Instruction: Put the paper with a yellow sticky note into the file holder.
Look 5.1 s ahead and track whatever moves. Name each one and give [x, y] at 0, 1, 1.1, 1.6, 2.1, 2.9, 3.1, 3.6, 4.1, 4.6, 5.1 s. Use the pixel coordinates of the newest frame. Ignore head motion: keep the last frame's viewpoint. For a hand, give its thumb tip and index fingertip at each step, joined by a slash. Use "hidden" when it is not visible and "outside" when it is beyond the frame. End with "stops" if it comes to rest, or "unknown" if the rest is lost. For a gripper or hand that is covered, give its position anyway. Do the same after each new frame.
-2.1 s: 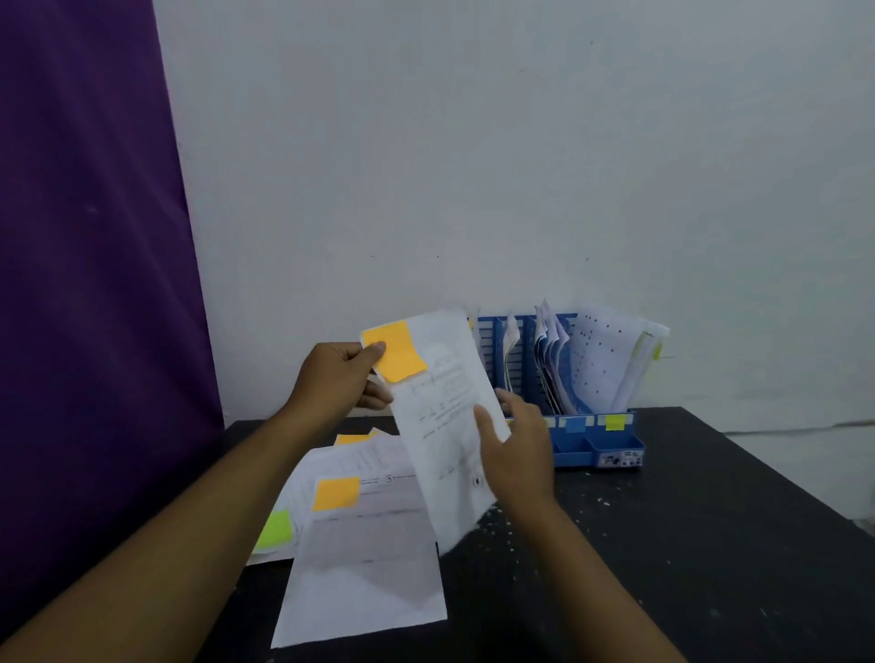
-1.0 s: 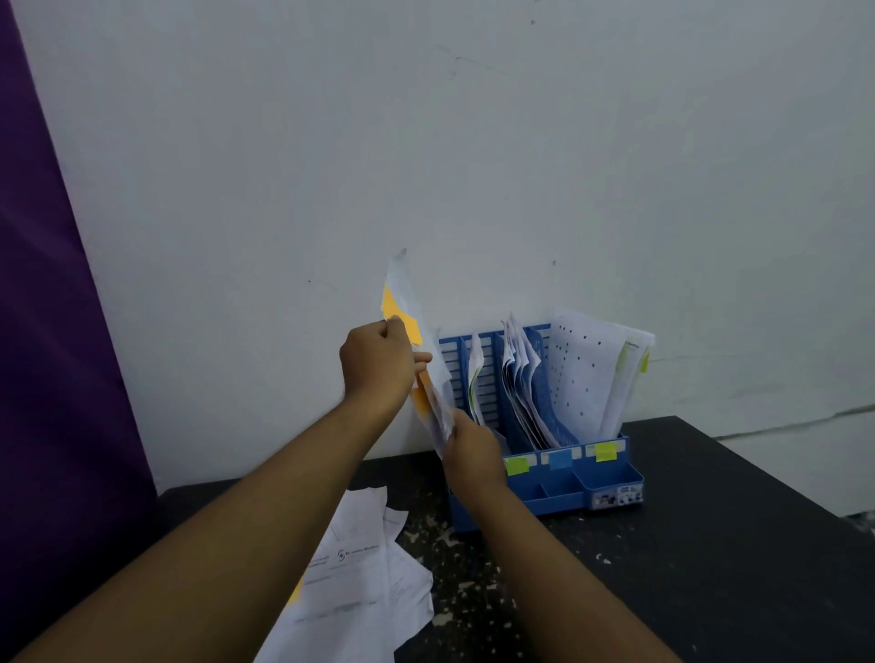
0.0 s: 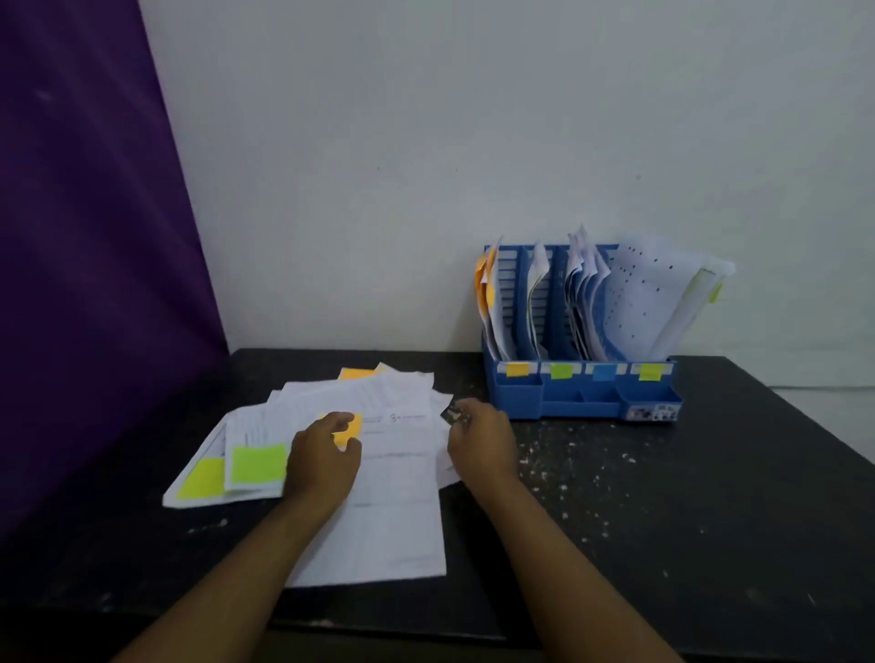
logo form with orange-yellow sticky note: [380, 489] [387, 466] [386, 466] [399, 378] [409, 353] [450, 405] [453, 352] [480, 273] [495, 254] [501, 290] [494, 299]
left hand: [350, 447]/[353, 425] [306, 464]/[301, 468] [303, 462]/[299, 464] [293, 377]/[292, 373] [298, 354]/[297, 350] [359, 330]/[358, 385] [384, 299]/[397, 339] [429, 228]/[445, 273] [474, 217]/[481, 258] [474, 248]/[478, 259] [355, 417]/[360, 402]
right hand: [460, 426]/[455, 407] [434, 473]/[440, 452] [435, 472]/[435, 460] [467, 378]/[467, 368] [493, 349]/[491, 337] [529, 388]/[551, 362] [449, 418]/[496, 378] [498, 369]/[506, 339] [505, 341]/[503, 329] [500, 342]/[501, 340] [474, 371]/[478, 348]

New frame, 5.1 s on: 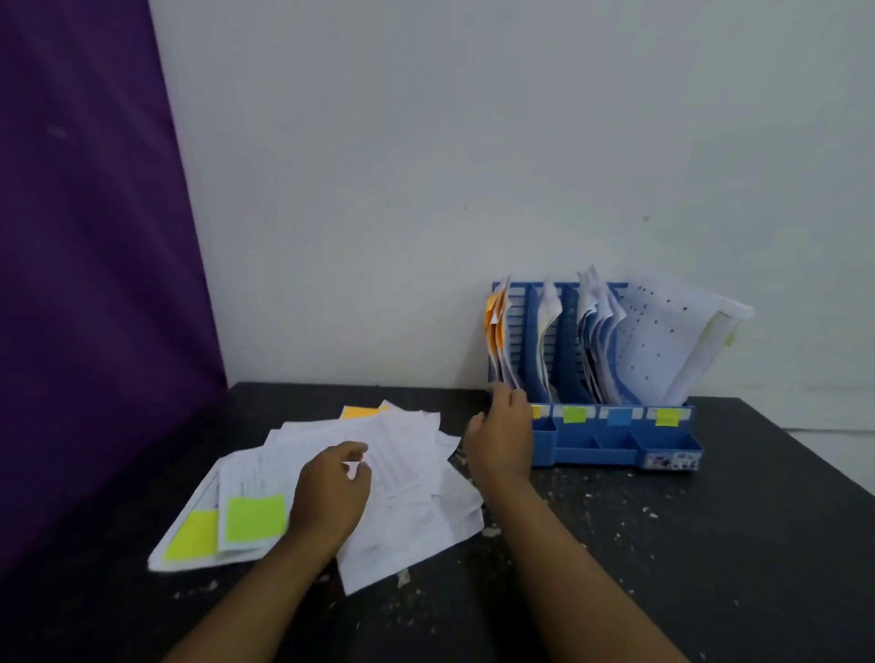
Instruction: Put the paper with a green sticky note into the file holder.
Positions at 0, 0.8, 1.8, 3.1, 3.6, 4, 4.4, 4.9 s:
lined form with green sticky note: [328, 462] [314, 484] [349, 470] [490, 488] [549, 384] [569, 320] [585, 317] [577, 305]
left hand: [361, 464]/[365, 447] [241, 521]/[231, 522] [274, 354]/[265, 355] [395, 381]/[384, 425] [480, 346]/[493, 382] [528, 311]/[536, 353] [559, 301]/[563, 341] [564, 293]/[563, 321]
right hand: [486, 416]/[490, 391] [385, 502]/[384, 498] [423, 445]/[475, 390] [569, 426]/[571, 417] [536, 458]/[581, 416] [560, 428]/[561, 401] [570, 422]/[566, 390] [576, 389]/[568, 362]

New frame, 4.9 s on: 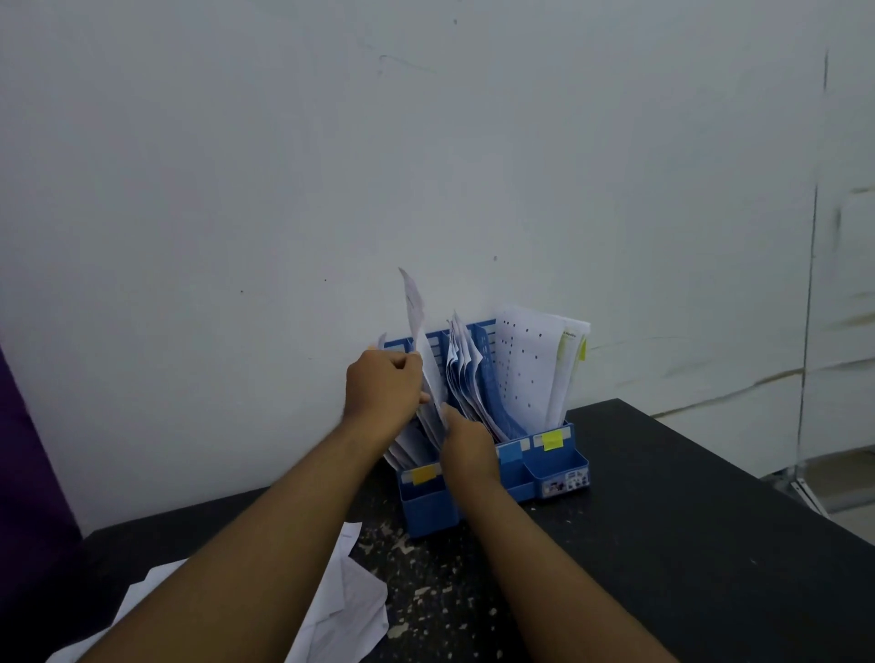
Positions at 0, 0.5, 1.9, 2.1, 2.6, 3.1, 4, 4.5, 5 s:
lined form with green sticky note: [428, 362] [434, 379] stops
star-emblem sheet with green sticky note: [182, 623] [182, 623] [182, 623] [182, 623] [184, 637] [151, 649] [176, 575] [197, 586] outside
left hand: [406, 356]/[414, 383] [391, 428]/[407, 446] outside outside outside outside [58, 541]/[83, 548] [87, 545]/[111, 572] [192, 494]/[201, 553]
right hand: [457, 441]/[445, 415] [443, 444]/[444, 427] [276, 623]/[278, 618] [271, 626]/[281, 629] [278, 638]/[289, 651] outside/[265, 657] [312, 476]/[311, 475] [332, 470]/[331, 468] [393, 528]/[411, 502]

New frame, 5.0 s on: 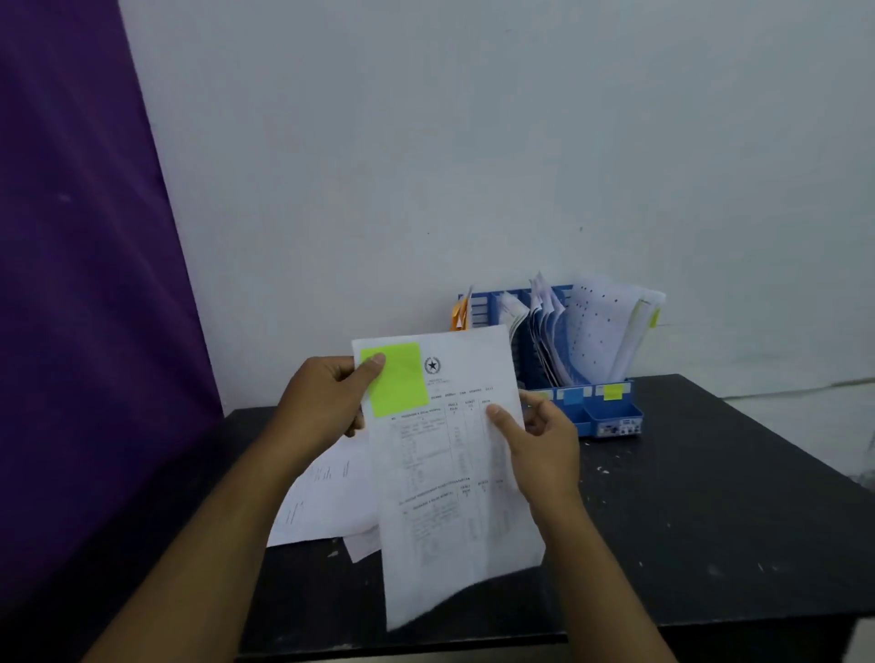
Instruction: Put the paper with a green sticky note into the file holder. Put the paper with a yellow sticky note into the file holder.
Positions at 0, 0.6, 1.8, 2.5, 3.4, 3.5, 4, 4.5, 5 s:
star-emblem sheet with green sticky note: [448, 465] [521, 337] [503, 289] [499, 329] [509, 327] stops
blue-chart sheet with yellow sticky note: [325, 492] [325, 492] [325, 492] [325, 492] [325, 492] [325, 492] [302, 500] [301, 499] [306, 513]
left hand: [379, 353]/[378, 392] [469, 293]/[495, 325] [502, 336]/[513, 341] [494, 345]/[506, 346] [308, 515]/[293, 495] [276, 521]/[240, 507] [271, 527]/[187, 536] [248, 530]/[236, 529] [235, 529]/[243, 524]
right hand: [497, 404]/[509, 392] [523, 403]/[531, 358] [505, 337]/[505, 306] [488, 372]/[497, 354] [374, 502]/[390, 471] [367, 512]/[381, 484] [379, 520]/[378, 502] [386, 527]/[382, 505] [395, 528]/[400, 494]

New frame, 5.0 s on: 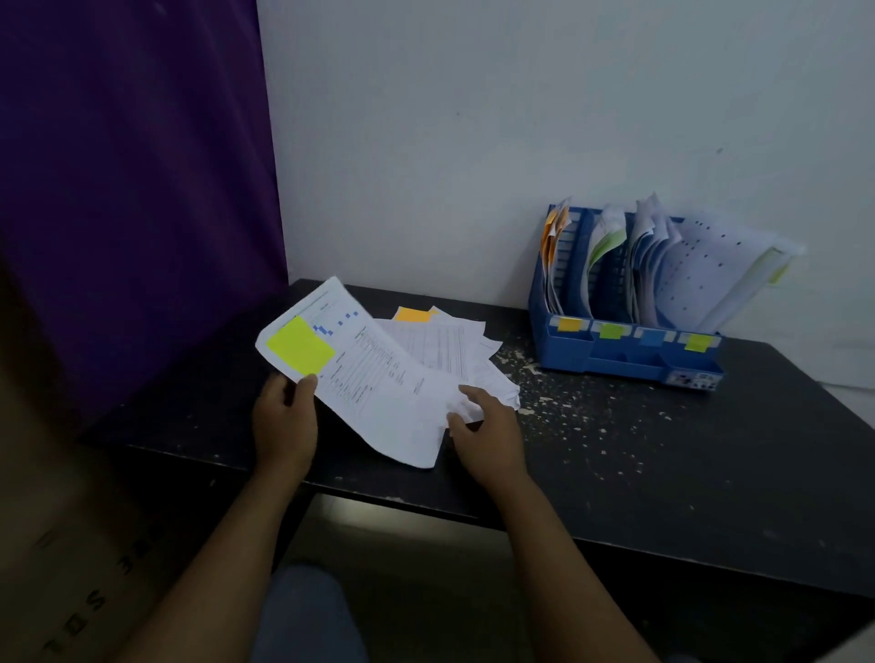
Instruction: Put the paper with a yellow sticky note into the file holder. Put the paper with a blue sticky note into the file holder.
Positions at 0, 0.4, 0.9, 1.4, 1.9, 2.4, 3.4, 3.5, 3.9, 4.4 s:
blue-chart sheet with yellow sticky note: [376, 380] [430, 352] [473, 367] [490, 350] [488, 358] [546, 375] [769, 218] [756, 223] [734, 239] [725, 273]
left hand: [311, 378]/[318, 376] [379, 339]/[390, 327] [408, 317]/[409, 312] [419, 306]/[418, 301] [416, 304]/[413, 305] [470, 298]/[463, 329] [777, 171]/[752, 219] [763, 176]/[739, 220] [747, 208]/[750, 227] [657, 317]/[669, 303]
right hand: [453, 415]/[461, 387] [488, 363]/[502, 348] [546, 342]/[538, 334] [566, 328]/[560, 321] [568, 326]/[560, 317] [621, 330]/[613, 321] [737, 309]/[721, 317] [732, 300]/[718, 309] [717, 298]/[708, 309] [687, 326]/[699, 313]

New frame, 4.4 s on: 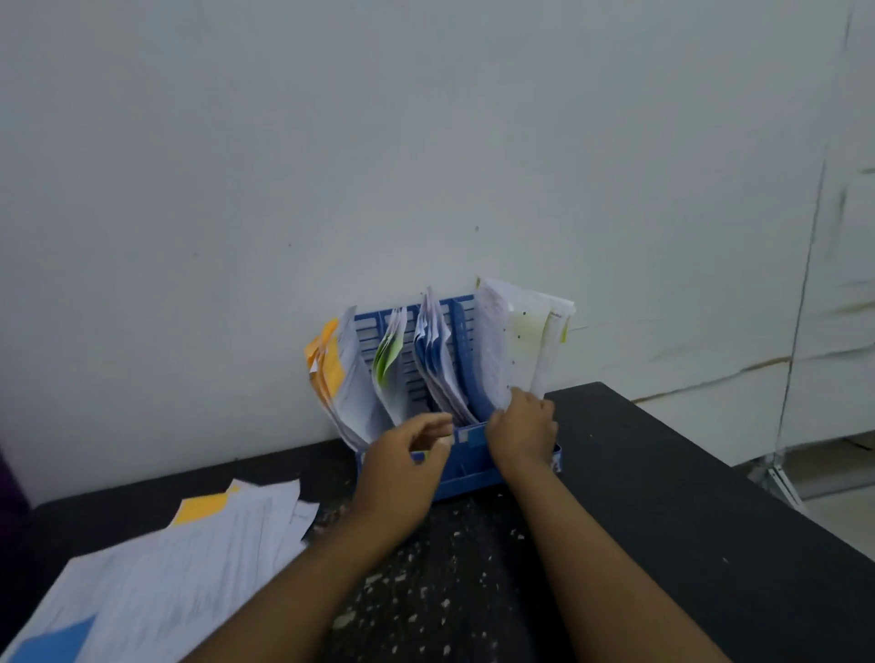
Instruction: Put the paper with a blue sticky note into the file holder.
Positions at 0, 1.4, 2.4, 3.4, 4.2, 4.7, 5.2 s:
form with blue sticky note: [171, 588] [179, 580] [171, 592] [266, 509] [420, 377] [473, 325] [512, 304]
left hand: [446, 438]/[454, 416] outside outside outside [301, 334]/[331, 372] [439, 245]/[459, 287] [477, 204]/[490, 258]
right hand: [505, 411]/[514, 391] [196, 652]/[203, 629] [183, 588]/[198, 545] [274, 479]/[268, 457] [384, 512]/[462, 428] [513, 394]/[514, 391] [554, 353]/[555, 351]

